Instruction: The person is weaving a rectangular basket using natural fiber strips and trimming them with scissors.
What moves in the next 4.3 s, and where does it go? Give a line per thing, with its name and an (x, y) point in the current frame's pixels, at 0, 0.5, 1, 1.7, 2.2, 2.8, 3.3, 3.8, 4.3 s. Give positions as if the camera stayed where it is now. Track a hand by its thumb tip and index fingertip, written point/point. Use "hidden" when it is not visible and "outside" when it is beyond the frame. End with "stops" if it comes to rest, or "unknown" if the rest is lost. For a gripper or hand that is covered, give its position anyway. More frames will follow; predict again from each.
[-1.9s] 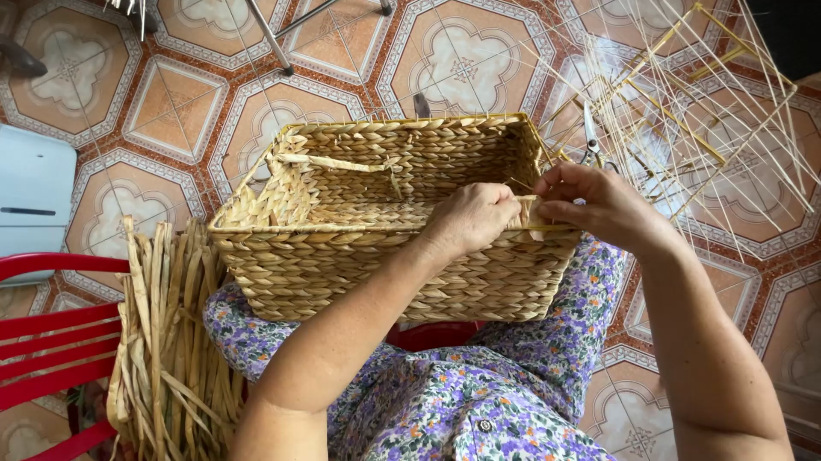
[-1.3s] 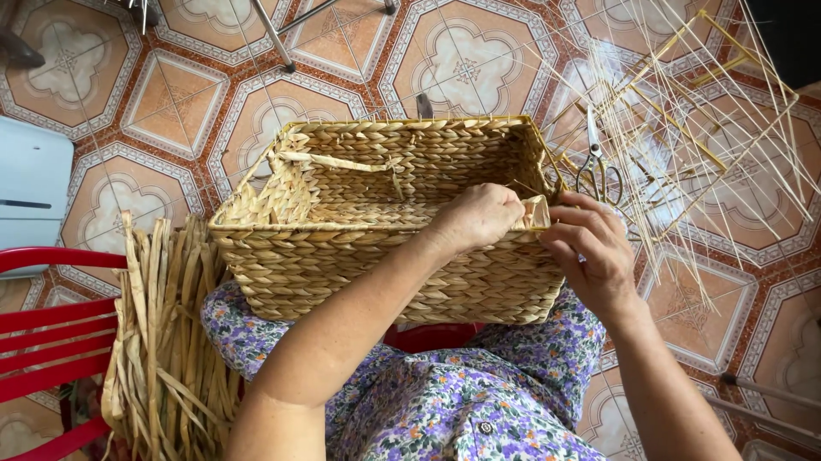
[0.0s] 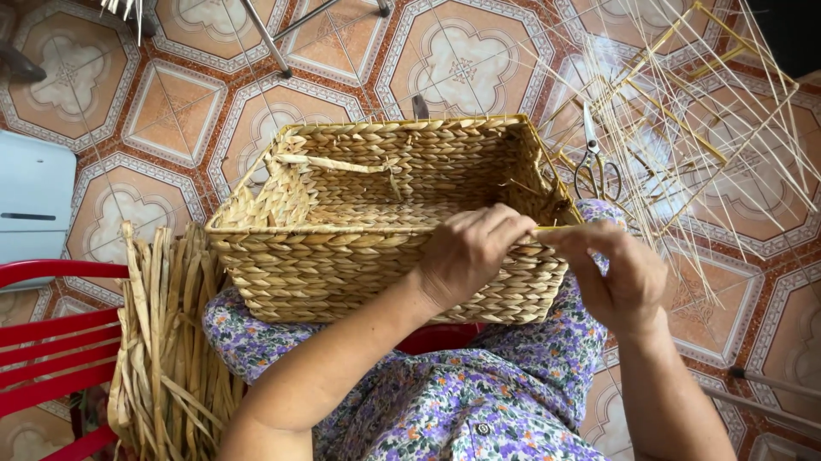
left hand: (510, 222)/(524, 221) (532, 216)/(523, 218) (534, 248)/(519, 237) (540, 224)/(517, 218) (542, 218)/(523, 216) (545, 234)/(528, 233) (542, 222)/(532, 225) (546, 254)/(528, 233) (548, 233)/(540, 221)
right hand: (565, 237)/(571, 235) (549, 185)/(527, 179) (546, 198)/(537, 188) (542, 223)/(535, 216) (546, 252)/(546, 243) (545, 191)/(547, 186) (550, 209)/(539, 195) (555, 228)/(556, 220) (553, 236)/(548, 230)

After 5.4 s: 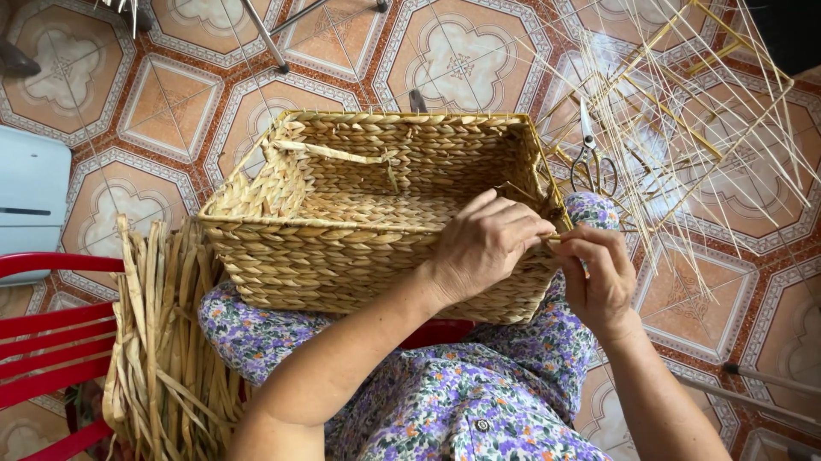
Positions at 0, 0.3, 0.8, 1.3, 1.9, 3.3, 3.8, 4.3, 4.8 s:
rectangular woven basket: (387, 215) (386, 214) (399, 216) (394, 213) (406, 219) (401, 213) (405, 210) (404, 221) (400, 195)
left hand: (537, 240)/(546, 228) (537, 236)/(544, 228) (550, 251)/(549, 227) (438, 243)/(421, 229) (326, 237)/(317, 188) (478, 251)/(478, 195) (544, 231)/(516, 207) (299, 195)/(280, 221) (310, 206)/(297, 225)
right hand: (558, 246)/(562, 246) (567, 230)/(568, 230) (570, 235)/(569, 225) (569, 215)/(568, 215) (582, 212)/(580, 213) (579, 193)/(579, 197) (577, 194)/(576, 196) (587, 189)/(587, 196) (594, 193)/(594, 199)

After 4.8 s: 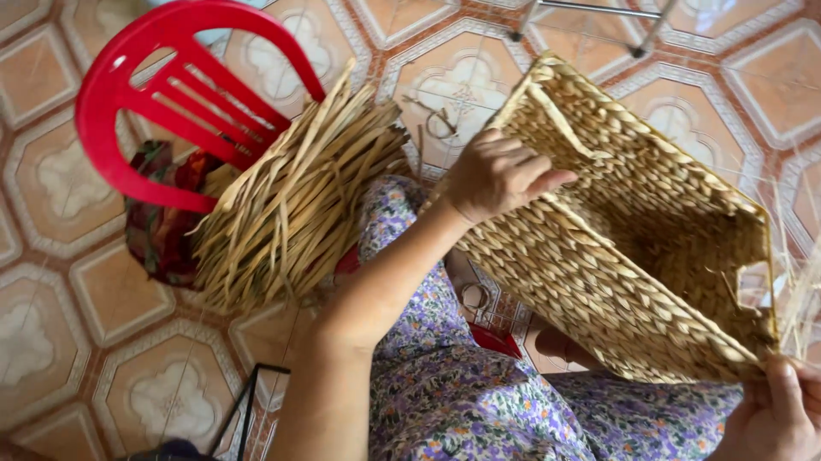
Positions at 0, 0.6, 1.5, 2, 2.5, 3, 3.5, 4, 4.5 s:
rectangular woven basket: (616, 230) (612, 229) (612, 217) (614, 218) (614, 223) (620, 226) (615, 226) (608, 234) (630, 241)
dried fiber strip: hidden hidden hidden hidden hidden (337, 121) (329, 85) (351, 115) (664, 286)
curved dried fiber strip: hidden hidden (283, 186) (246, 140) (289, 169) hidden hidden hidden hidden
left hand: (567, 182)/(526, 184) (474, 123)/(472, 114) (300, 184)/(303, 189) (241, 140)/(235, 142) (343, 168)/(332, 168) (346, 140)/(345, 138) (340, 88)/(335, 76) outside (660, 289)/(672, 289)
right hand: (776, 371)/(774, 375) (794, 359)/(776, 358) (799, 357)/(776, 347) (800, 372)/(782, 370) (790, 374)/(784, 375) (790, 371)/(779, 363) (787, 365)/(775, 360) (772, 358)/(770, 366) (758, 369)/(768, 364)

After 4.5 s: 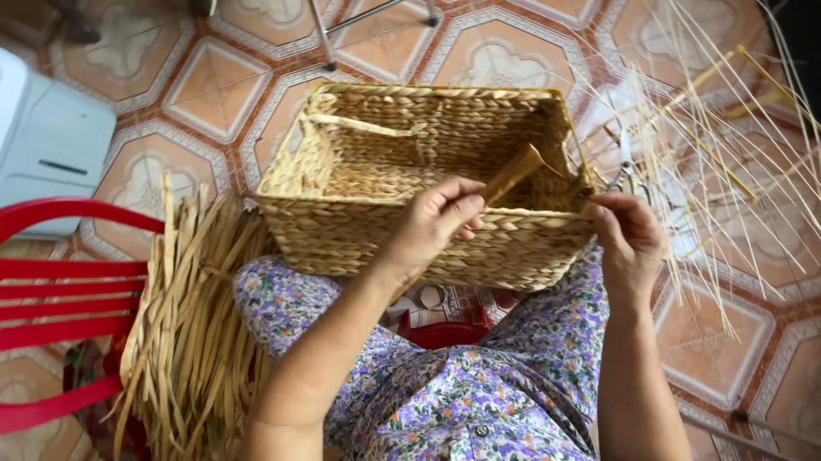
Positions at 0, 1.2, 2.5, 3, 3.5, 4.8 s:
metal scissors: (626, 166) (626, 166) (626, 166) (626, 166) (626, 166) (603, 159)
dried fiber strip: (481, 199) (509, 220) (522, 239) (326, 204) (222, 259) (486, 233)
split-off fiber strip: hidden hidden hidden (657, 193) (672, 101) (459, 139)
left hand: (479, 203)/(490, 196) (505, 239)/(496, 232) (515, 257)/(503, 254) (156, 210)/(167, 207) outside (480, 200)/(485, 193)
right hand: (599, 206)/(601, 197) (512, 235)/(513, 229) (538, 217)/(534, 216) outside/(820, 186) outside/(814, 93) (598, 194)/(614, 183)

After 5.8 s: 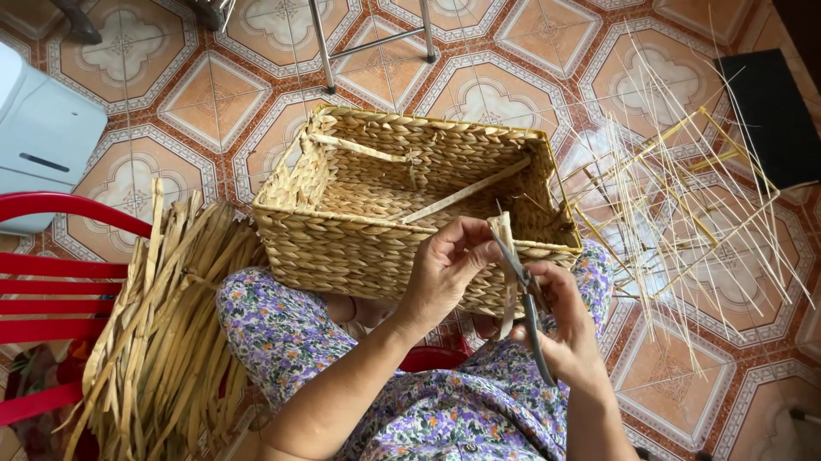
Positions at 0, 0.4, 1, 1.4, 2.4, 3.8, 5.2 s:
metal scissors: (525, 284) (523, 283) (594, 269) (580, 263) (569, 271) (621, 203) (617, 196)
dried fiber strip: (508, 271) (509, 277) (495, 235) (452, 258) (460, 257) (494, 238) (602, 328)
left hand: (494, 250)/(498, 242) (498, 247)/(499, 240) (485, 246)/(486, 238) (483, 258)/(465, 248) (475, 258)/(461, 242) (481, 251)/(491, 245) (456, 304)/(457, 304)
right hand: (508, 333)/(532, 268) (512, 333)/(531, 274) (585, 325)/(595, 265) (602, 318)/(584, 248) (599, 322)/(575, 255) (608, 226)/(631, 207) (780, 359)/(765, 361)

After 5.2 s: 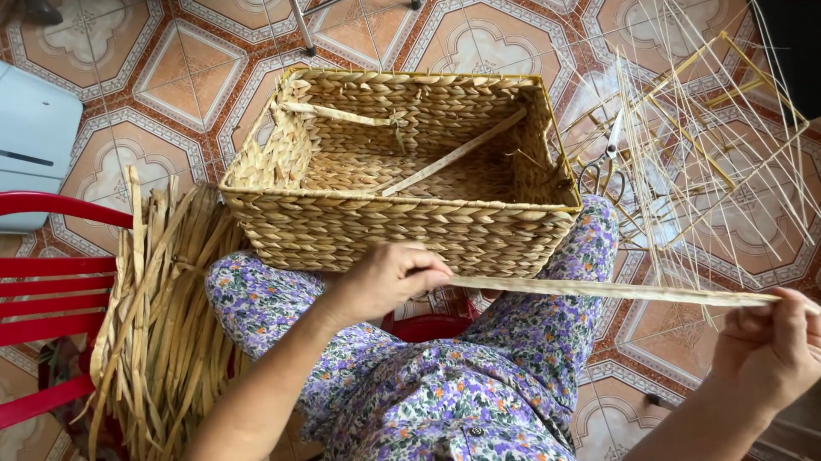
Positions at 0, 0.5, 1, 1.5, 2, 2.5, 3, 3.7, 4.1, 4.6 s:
dried fiber strip: (603, 291) (561, 300) (587, 214) (581, 217) (577, 216) (566, 209) (601, 243) (597, 115) (606, 94) (638, 111)
left hand: (448, 278)/(451, 277) (498, 284)/(488, 277) (542, 216)/(548, 203) (537, 214)/(547, 210) (554, 209)/(544, 208) (554, 213)/(547, 209) (550, 202)/(533, 213) (558, 219)/(543, 216) (550, 213)/(539, 215) (545, 211)/(533, 209)
right hand: (792, 310)/(777, 313) (626, 298)/(629, 281) (617, 232)/(616, 222) (605, 226)/(603, 217) (593, 224)/(594, 214) (562, 210)/(572, 208) (635, 270)/(626, 246) (655, 21)/(635, 35) outside (694, 16)/(666, 45)

